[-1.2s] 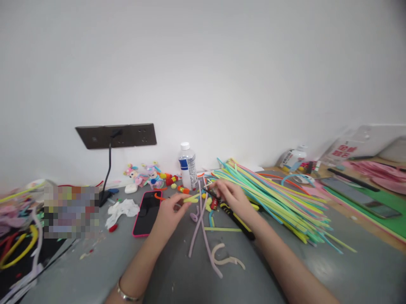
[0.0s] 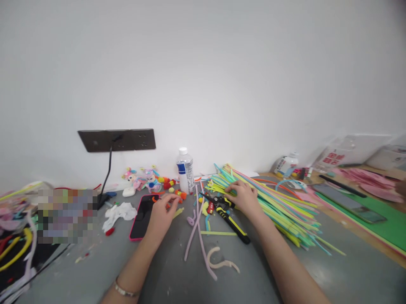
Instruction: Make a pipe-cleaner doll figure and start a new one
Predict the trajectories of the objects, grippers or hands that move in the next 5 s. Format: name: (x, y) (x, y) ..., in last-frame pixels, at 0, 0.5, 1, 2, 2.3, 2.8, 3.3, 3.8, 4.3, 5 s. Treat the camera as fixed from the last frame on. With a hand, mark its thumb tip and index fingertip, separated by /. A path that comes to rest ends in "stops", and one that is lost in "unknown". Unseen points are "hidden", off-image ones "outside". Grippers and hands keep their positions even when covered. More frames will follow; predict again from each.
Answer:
yellow pipe cleaner: hidden (291, 155) (224, 175) (211, 192) (215, 186) (213, 190) (213, 185) (215, 201) (216, 201) (211, 234)
left hand: (177, 199)/(181, 201) (178, 197)/(181, 197) (182, 197)/(191, 202) (178, 200)/(179, 202) (183, 204)/(183, 209) (185, 206)/(180, 212) (185, 204)/(180, 212) (182, 198)/(182, 203) (181, 196)/(181, 202) (173, 193)/(171, 194)
right hand: (226, 194)/(226, 194) (290, 149)/(294, 157) (234, 163)/(234, 173) (181, 199)/(183, 198) (183, 204)/(184, 203) (182, 204)/(182, 204) (182, 203)/(182, 204) (184, 198)/(185, 199) (184, 198)/(184, 199) (177, 207)/(171, 198)

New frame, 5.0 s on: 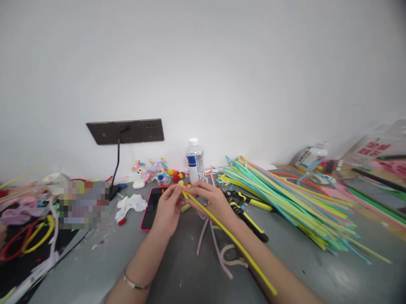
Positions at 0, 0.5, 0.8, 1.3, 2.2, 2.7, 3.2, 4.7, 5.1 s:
yellow pipe cleaner: (225, 230) (228, 191) (225, 187) (225, 183) (213, 173) (226, 191) (226, 194) (227, 192) (225, 189)
left hand: (183, 186)/(181, 187) (191, 189)/(188, 185) (195, 193)/(192, 188) (192, 191)/(191, 189) (205, 211)/(201, 207) (198, 197)/(193, 197) (195, 195)/(188, 192) (197, 196)/(193, 189) (198, 196)/(194, 194)
right hand: (187, 200)/(181, 191) (197, 186)/(193, 190) (196, 187)/(194, 192) (199, 187)/(198, 187) (197, 202)/(199, 200) (195, 194)/(196, 195) (195, 191)/(193, 195) (194, 190)/(198, 196) (195, 192)/(199, 192)

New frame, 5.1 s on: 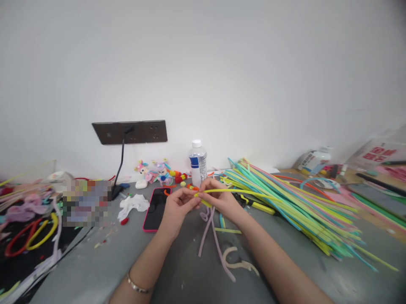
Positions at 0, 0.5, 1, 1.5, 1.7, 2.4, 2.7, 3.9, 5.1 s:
yellow pipe cleaner: (228, 191) (227, 190) (225, 195) (222, 185) (222, 182) (221, 176) (216, 177) (215, 183) (214, 203)
left hand: (201, 198)/(196, 195) (200, 197)/(194, 192) (191, 189)/(186, 189) (197, 195)/(192, 192) (199, 197)/(196, 195) (200, 195)/(200, 195) (204, 200)/(202, 203) (210, 209)/(207, 214) (194, 191)/(191, 191)
right hand: (198, 193)/(202, 193) (198, 192)/(201, 194) (198, 190)/(195, 193) (200, 188)/(199, 191) (200, 188)/(199, 192) (202, 187)/(202, 189) (203, 193)/(203, 195) (205, 205)/(205, 205) (198, 195)/(187, 190)

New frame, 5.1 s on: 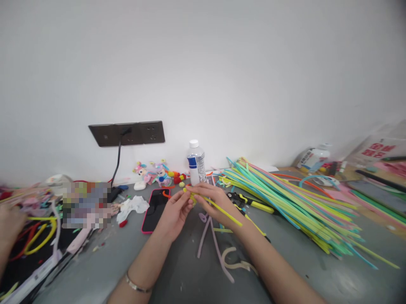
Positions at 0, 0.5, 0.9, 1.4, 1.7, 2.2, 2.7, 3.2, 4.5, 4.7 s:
yellow pipe cleaner: (213, 203) (213, 202) (215, 199) (212, 181) (208, 189) (206, 188) (205, 191) (205, 190) (205, 192) (206, 196)
left hand: (192, 191)/(189, 192) (191, 191)/(187, 189) (191, 192)/(187, 193) (196, 195)/(190, 201) (205, 207)/(201, 208) (205, 209)/(204, 209) (201, 202)/(197, 203) (202, 204)/(195, 206) (199, 202)/(194, 206) (193, 195)/(190, 197)
right hand: (195, 195)/(184, 191) (193, 196)/(191, 196) (194, 197)/(192, 195) (198, 188)/(197, 191) (199, 202)/(200, 209) (197, 204)/(198, 207) (197, 194)/(195, 199) (196, 191)/(195, 195) (198, 192)/(194, 196) (197, 194)/(189, 193)

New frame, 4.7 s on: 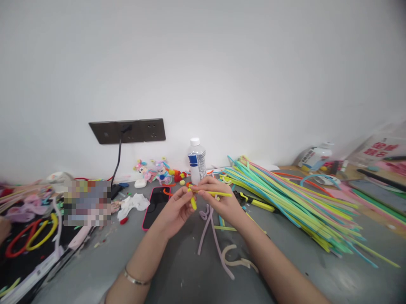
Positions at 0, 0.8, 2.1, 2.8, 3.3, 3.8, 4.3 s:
yellow pipe cleaner: (206, 193) (205, 188) (199, 201) (200, 192) (197, 197) (196, 208) (196, 207)
left hand: (193, 193)/(190, 195) (194, 190)/(188, 192) (201, 200)/(196, 202) (195, 192)/(189, 195) (199, 199)/(195, 205) (201, 203)/(200, 204) (202, 202)/(198, 204)
right hand: (198, 191)/(190, 191) (196, 190)/(194, 189) (197, 195)/(196, 195) (195, 193)/(192, 191) (197, 196)/(198, 196) stops

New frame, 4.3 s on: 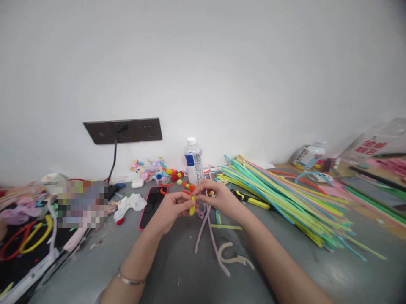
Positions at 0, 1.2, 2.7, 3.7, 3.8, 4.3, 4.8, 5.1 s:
yellow pipe cleaner: (193, 206) (191, 197) (190, 190) (192, 191) (193, 195) (194, 209) stops
left hand: (198, 201)/(194, 203) (198, 198)/(195, 195) (189, 193)/(182, 180) (192, 195)/(185, 193) (193, 197)/(188, 194) (193, 202)/(193, 199) (187, 198)/(189, 197) (186, 196)/(188, 196)
right hand: (194, 197)/(193, 197) (196, 189)/(197, 195) (191, 187)/(190, 190) (198, 181)/(194, 185) (199, 182)/(195, 185) (231, 166)/(227, 168) (238, 181)/(236, 181) (268, 156)/(267, 166)

